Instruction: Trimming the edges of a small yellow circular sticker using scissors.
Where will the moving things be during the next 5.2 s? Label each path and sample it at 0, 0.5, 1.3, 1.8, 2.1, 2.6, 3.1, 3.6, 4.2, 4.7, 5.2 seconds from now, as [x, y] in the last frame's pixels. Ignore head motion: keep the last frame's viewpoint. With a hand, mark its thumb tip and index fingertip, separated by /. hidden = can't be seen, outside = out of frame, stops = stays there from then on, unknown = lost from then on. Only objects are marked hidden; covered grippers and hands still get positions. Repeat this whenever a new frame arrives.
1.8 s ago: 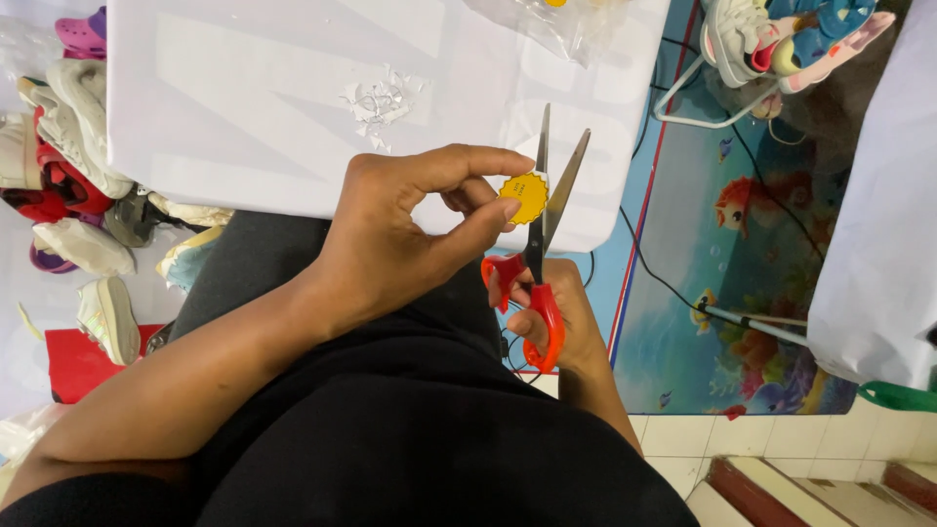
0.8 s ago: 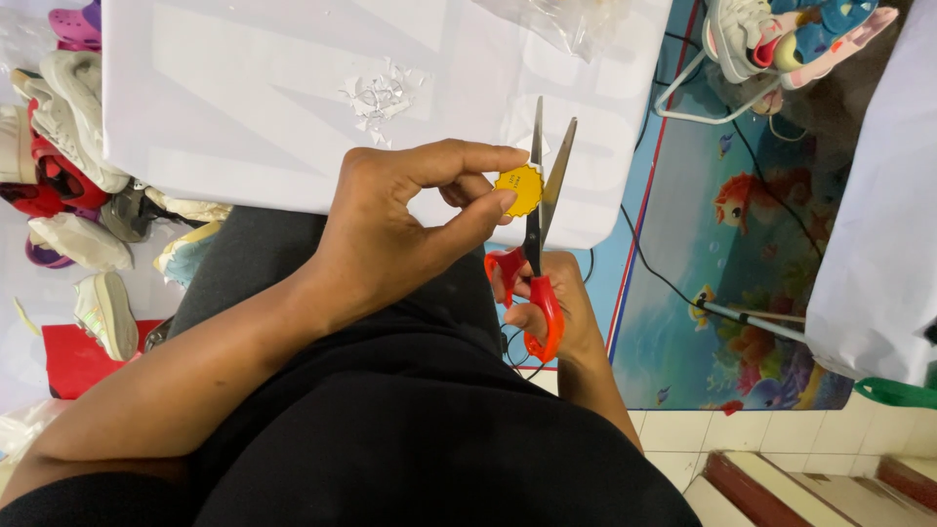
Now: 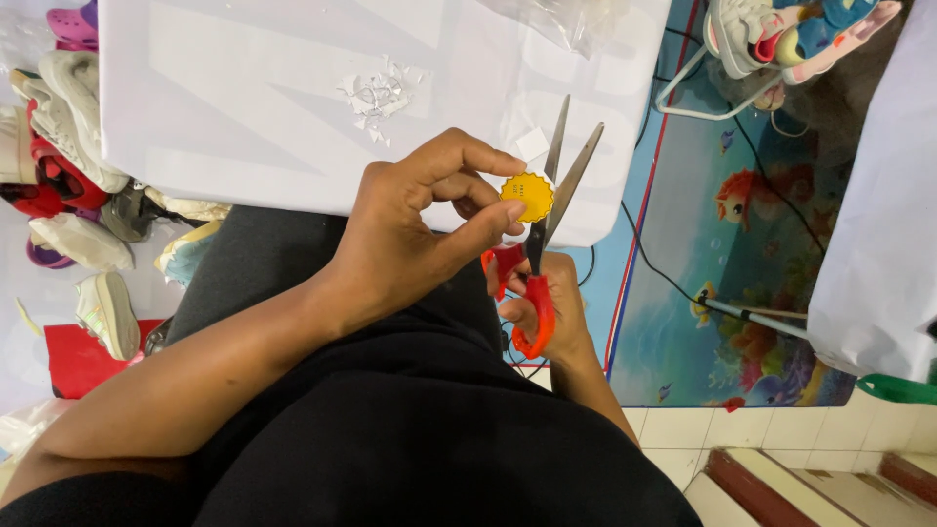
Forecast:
left hand: [520, 211]/[521, 172] [511, 200]/[515, 166] [508, 200]/[519, 165] [507, 203]/[523, 170] [505, 204]/[523, 172] [509, 206]/[522, 173] [508, 208]/[525, 171] [494, 205]/[520, 171] stops
right hand: [504, 309]/[514, 303] [488, 295]/[516, 296] [533, 316]/[490, 302] [520, 320]/[491, 303] [517, 324]/[491, 303] [522, 321]/[492, 303] [516, 320]/[510, 305] [517, 327]/[496, 307] [517, 335]/[499, 310] [526, 335]/[497, 306] [516, 334]/[500, 309]

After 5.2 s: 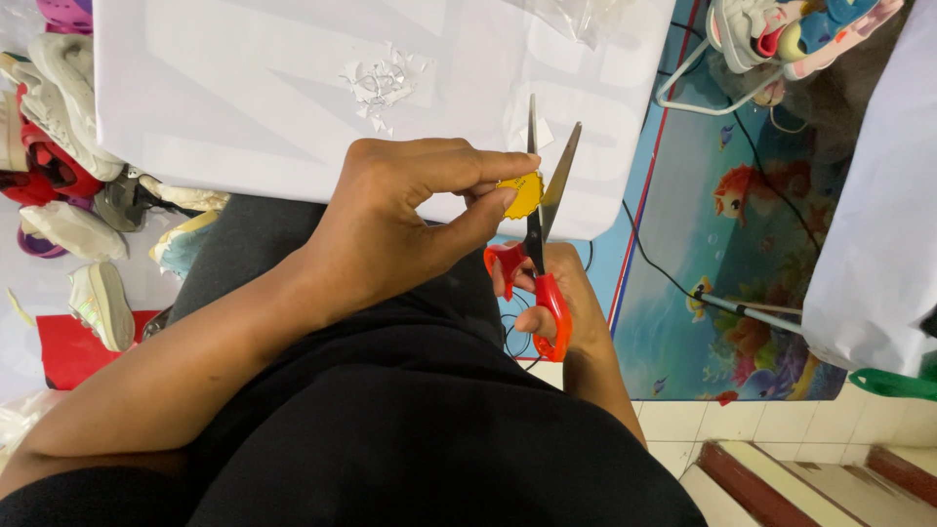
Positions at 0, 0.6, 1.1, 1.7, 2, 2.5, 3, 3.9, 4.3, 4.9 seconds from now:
yellow round scalloped sticker: [520, 193] [525, 193] [528, 196] [514, 184] [513, 182] [511, 181] [505, 183] stops
left hand: [506, 189]/[535, 166] [511, 200]/[532, 166] [518, 202]/[530, 172] [501, 187]/[510, 165] [500, 183]/[511, 168] [496, 184]/[509, 165] [491, 176]/[507, 154] [482, 176]/[498, 159] [487, 187]/[501, 166] [490, 184]/[501, 161]
right hand: [523, 326]/[504, 302] [525, 318]/[495, 295] [515, 310]/[494, 295] [513, 307]/[498, 295] [526, 310]/[504, 278] [518, 304]/[488, 296] [512, 319]/[493, 298] [496, 307]/[493, 297] [498, 305]/[486, 296] [491, 295]/[488, 289]

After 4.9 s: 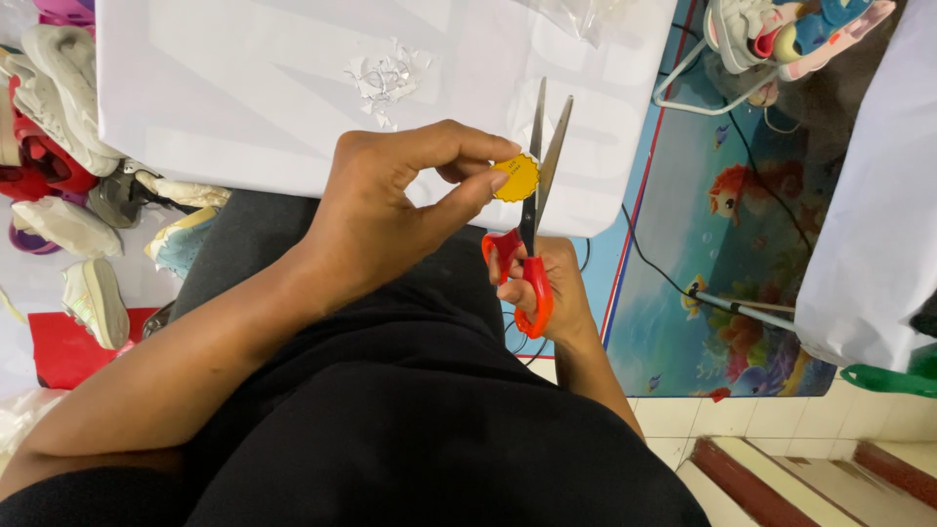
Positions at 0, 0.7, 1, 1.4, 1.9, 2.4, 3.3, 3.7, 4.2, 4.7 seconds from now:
left hand: [502, 179]/[514, 156] [492, 161]/[515, 148] [487, 160]/[513, 149] [484, 165]/[512, 153] [489, 169]/[494, 139] [491, 172]/[503, 162] [491, 175]/[499, 154] [489, 171]/[506, 147] stops
right hand: [499, 290]/[494, 285] [514, 296]/[489, 286] [508, 297]/[490, 291] [496, 295]/[500, 294] [487, 294]/[508, 294] [496, 294]/[492, 291] [492, 281]/[498, 288] [512, 287]/[486, 282] [493, 267]/[501, 279] [508, 300]/[485, 293]

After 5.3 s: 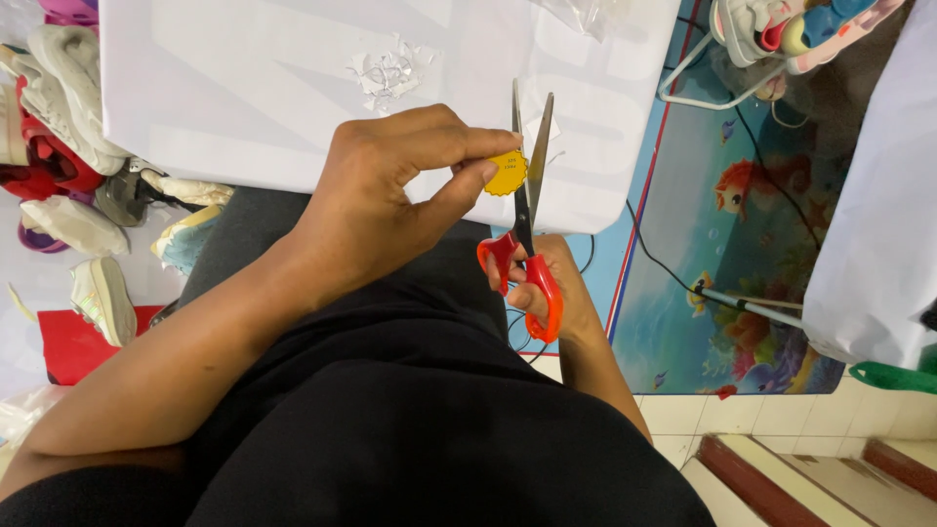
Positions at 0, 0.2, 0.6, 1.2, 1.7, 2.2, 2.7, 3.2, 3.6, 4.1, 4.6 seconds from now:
yellow round scalloped sticker: [504, 171] [503, 170] [500, 168] [504, 171] [505, 175] [503, 173] [495, 174] [494, 176] [491, 175] [488, 179] [487, 182]
left hand: [486, 162]/[516, 145] [483, 165]/[498, 133] [485, 164]/[494, 150] [487, 169]/[493, 158] [491, 174]/[493, 161] [484, 172]/[489, 149] [481, 161]/[499, 152] [477, 161]/[497, 156] [471, 157]/[491, 158] [469, 161]/[487, 163] [467, 159]/[487, 171]

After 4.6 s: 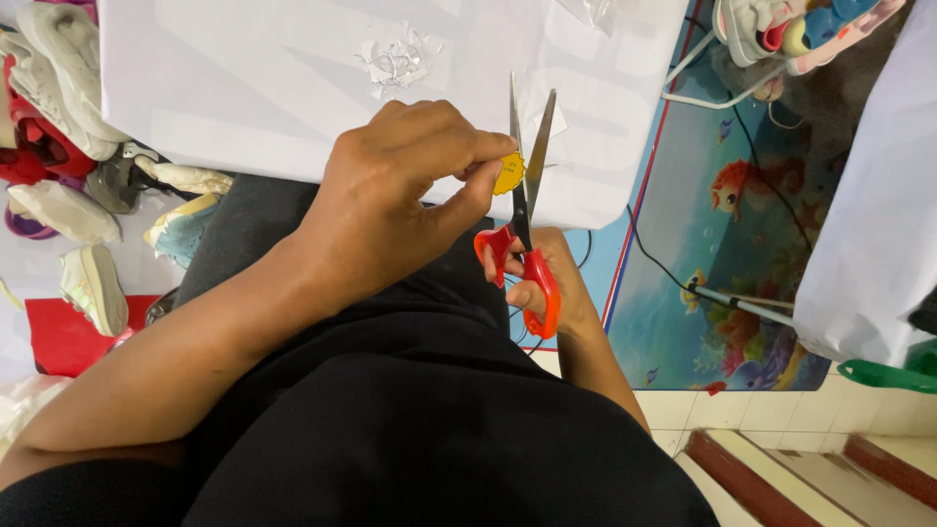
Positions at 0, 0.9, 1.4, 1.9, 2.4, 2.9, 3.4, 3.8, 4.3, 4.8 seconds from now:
red-handled scissors: [521, 214] [517, 215] [516, 214] [516, 215] [515, 213] [517, 212] [483, 181] [465, 145] [480, 134] [479, 140]
yellow round scalloped sticker: [505, 173] [501, 168] [501, 169] [499, 170] [499, 170] [501, 172] [462, 139] [350, 82] [301, 56] [305, 68]
left hand: [484, 149]/[506, 162] [496, 151]/[502, 158] [496, 151]/[502, 158] [494, 148]/[502, 158] [495, 156]/[501, 160] [498, 163]/[499, 161] [456, 128]/[460, 122] [333, 64]/[338, 64] [220, 69]/[221, 56] [306, 77]/[301, 56]
right hand: [511, 295]/[490, 284] [514, 297]/[487, 285] [512, 297]/[486, 284] [508, 296]/[490, 286] [497, 291]/[500, 286] [497, 286]/[491, 284] [456, 234]/[489, 251] [435, 181]/[471, 212] [467, 173]/[500, 170] [463, 181]/[500, 173]

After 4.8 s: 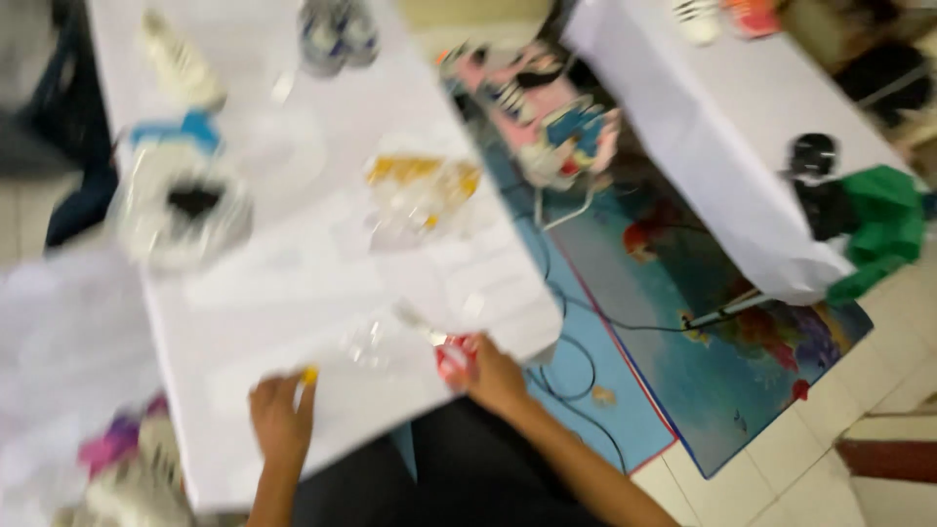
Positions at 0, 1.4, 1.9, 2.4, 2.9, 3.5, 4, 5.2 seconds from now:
yellow round scalloped sticker: [309, 376] [400, 411] [403, 402] [403, 404] [398, 418] [399, 416] [399, 413] [406, 269]
left hand: [311, 381]/[302, 371] [386, 421]/[392, 410] [402, 422]/[388, 402] [407, 424]/[388, 397] [406, 422]/[397, 402] [404, 424]/[393, 404] [401, 423]/[392, 403] [398, 425]/[369, 390]
right hand: [446, 372]/[466, 350] [404, 408]/[403, 419] [416, 396]/[410, 400] [415, 398]/[411, 405] [414, 410]/[408, 413] [414, 407]/[411, 412] [414, 407]/[412, 412] [422, 273]/[421, 285]

